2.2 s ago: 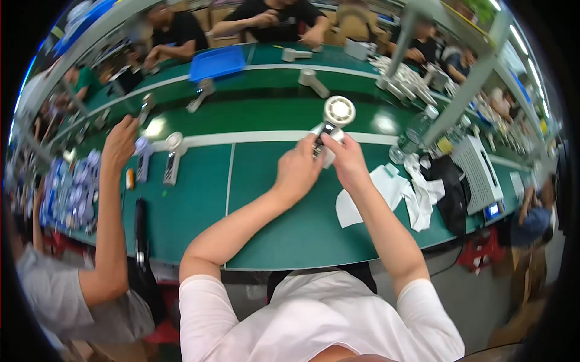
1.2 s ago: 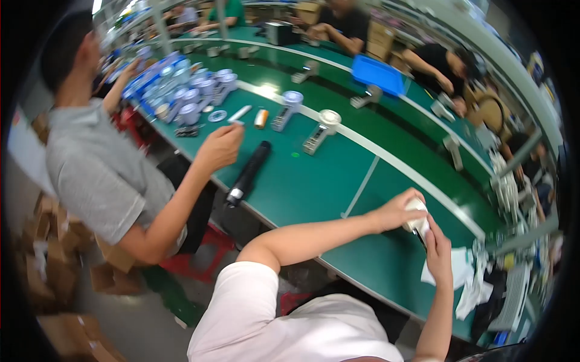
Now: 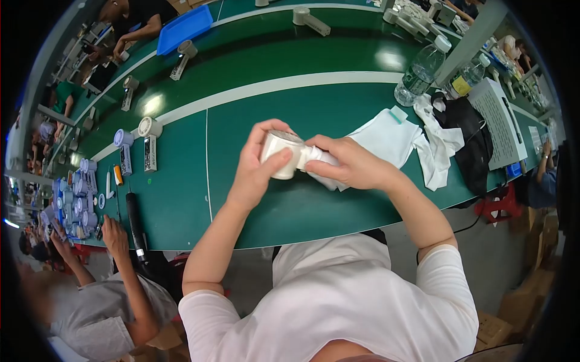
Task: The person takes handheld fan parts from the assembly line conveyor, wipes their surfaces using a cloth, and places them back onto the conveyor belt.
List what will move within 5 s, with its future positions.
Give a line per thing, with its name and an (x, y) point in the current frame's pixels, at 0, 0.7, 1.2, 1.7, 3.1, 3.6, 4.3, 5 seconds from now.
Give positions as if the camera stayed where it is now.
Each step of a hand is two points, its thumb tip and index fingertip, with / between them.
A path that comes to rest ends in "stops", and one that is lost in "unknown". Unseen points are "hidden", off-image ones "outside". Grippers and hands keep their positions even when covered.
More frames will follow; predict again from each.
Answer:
white handheld fan: (294, 156) (345, 165) (338, 145) (343, 143) (344, 129) (270, 31) (280, 36) (280, 36)
white handheld fan: (183, 59) (183, 59) (183, 59) (183, 59) (183, 59) (183, 59) (236, 57) (327, 119)
small white wiping cloth: (322, 167) (358, 151) (356, 151) (359, 153) (373, 102) (354, 141) (350, 129) (348, 141)
left hand: (288, 151)/(283, 127) (338, 176)/(351, 146) (322, 163)/(343, 170) (334, 168)/(355, 168) (326, 148)/(347, 137) (276, 39)/(260, 24) (235, 67)/(224, 69) (298, 125)/(303, 118)
right hand: (314, 170)/(311, 154) (362, 148)/(353, 131) (366, 127)/(340, 125) (348, 146)/(338, 139) (374, 123)/(360, 104) (360, 128)/(348, 126) (366, 115)/(343, 113) (332, 137)/(328, 123)

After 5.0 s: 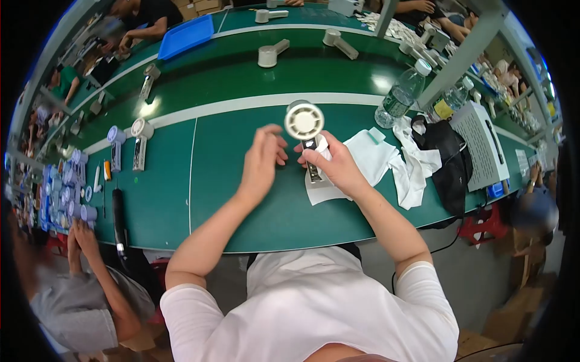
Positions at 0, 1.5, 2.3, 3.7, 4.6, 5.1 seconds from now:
white handheld fan: (307, 137) (304, 206) (309, 214) (279, 182) (299, 195) (305, 176)
small white wiping cloth: (321, 157) (338, 196) (311, 192) (351, 174) (337, 176) (339, 160)
left hand: (275, 139)/(282, 133) (285, 209)/(279, 196) (293, 236)/(308, 222) (251, 195)/(248, 165) (278, 220)/(282, 214) (282, 197)/(297, 205)
right hand: (306, 152)/(304, 139) (333, 178)/(328, 152) (318, 195)/(307, 187) (363, 143)/(338, 149) (332, 179)/(325, 152) (335, 162)/(325, 140)

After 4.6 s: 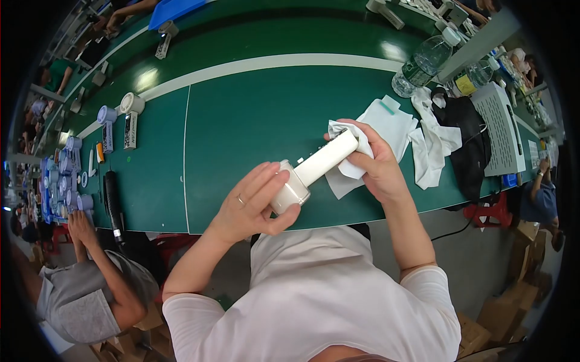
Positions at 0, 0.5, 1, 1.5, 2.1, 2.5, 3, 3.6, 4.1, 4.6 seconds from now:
white handheld fan: (309, 172) (314, 156) (280, 51) (310, 69) (314, 79) (257, 17) (272, 14) stops
white handheld fan: (166, 39) (166, 39) (166, 39) (166, 39) (166, 39) (166, 39) (180, 17) (332, 94) (326, 161) (320, 177)
small white wiping cloth: (353, 149) (355, 130) (346, 124) (356, 104) (336, 96) (314, 131) (322, 134) (324, 138) (346, 174) (350, 178)
left hand: (283, 199)/(288, 194) (288, 171)/(306, 183) (279, 59)/(271, 32) (285, 68)/(307, 67) (303, 86)/(307, 66) (260, 20)/(252, 8) (193, 43)/(182, 45) (304, 147)/(297, 125) (299, 118)/(313, 112) (304, 184)/(294, 160)
right hand: (347, 153)/(339, 121) (351, 133)/(339, 106) (347, 122)/(337, 109) (373, 93)/(351, 86) (346, 119)/(336, 86) (324, 133)/(310, 115) (325, 127)/(314, 116) (312, 109)/(307, 101) (328, 187)/(327, 159) (346, 187)/(339, 156)

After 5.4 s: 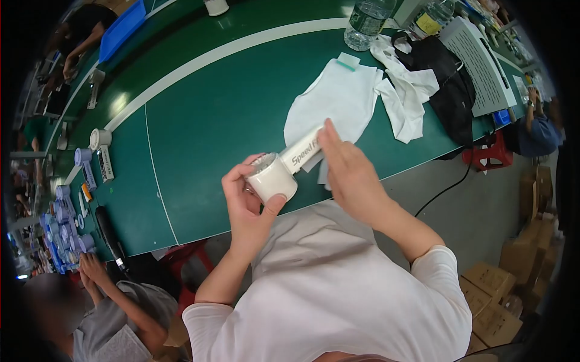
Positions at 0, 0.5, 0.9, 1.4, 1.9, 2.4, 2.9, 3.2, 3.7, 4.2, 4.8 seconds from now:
white handheld fan: (286, 166) (300, 171) (300, 164) (263, 163) (206, 152) (222, 131) (223, 98) (232, 83) (251, 72) (238, 107) (177, 3)
small white wiping cloth: (321, 165) (312, 153) (294, 176) (316, 156) (309, 144) (303, 85) (297, 105) (287, 113) (295, 111) (280, 82) (294, 109)
left hand: (281, 191)/(250, 164) (300, 211)/(282, 190) (290, 214)/(307, 206) (273, 204)/(255, 160) (203, 153)/(208, 120) (213, 132)/(224, 116) (246, 150)/(240, 119) (248, 141)/(264, 130) (260, 135)/(274, 132) (263, 147)/(273, 128) (195, 11)/(165, 11)
right hand: (334, 175)/(320, 134) (327, 181)/(301, 149) (321, 174)/(305, 155) (310, 149)/(298, 135) (297, 154)/(287, 137) (301, 68)/(293, 87) (304, 69)/(264, 93) (293, 88)/(263, 96) (296, 86)/(271, 89) (301, 97)/(272, 84) (295, 90)/(287, 93)

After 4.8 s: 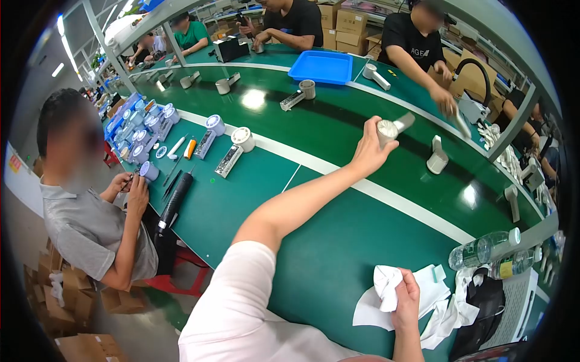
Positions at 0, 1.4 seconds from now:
white handheld fan: (392, 129) (410, 160)
white handheld fan: (300, 94) (411, 251)
left hand: (395, 147)/(378, 120) (376, 264)/(379, 247)
right hand: (399, 276)/(392, 272) (401, 274)/(400, 256)

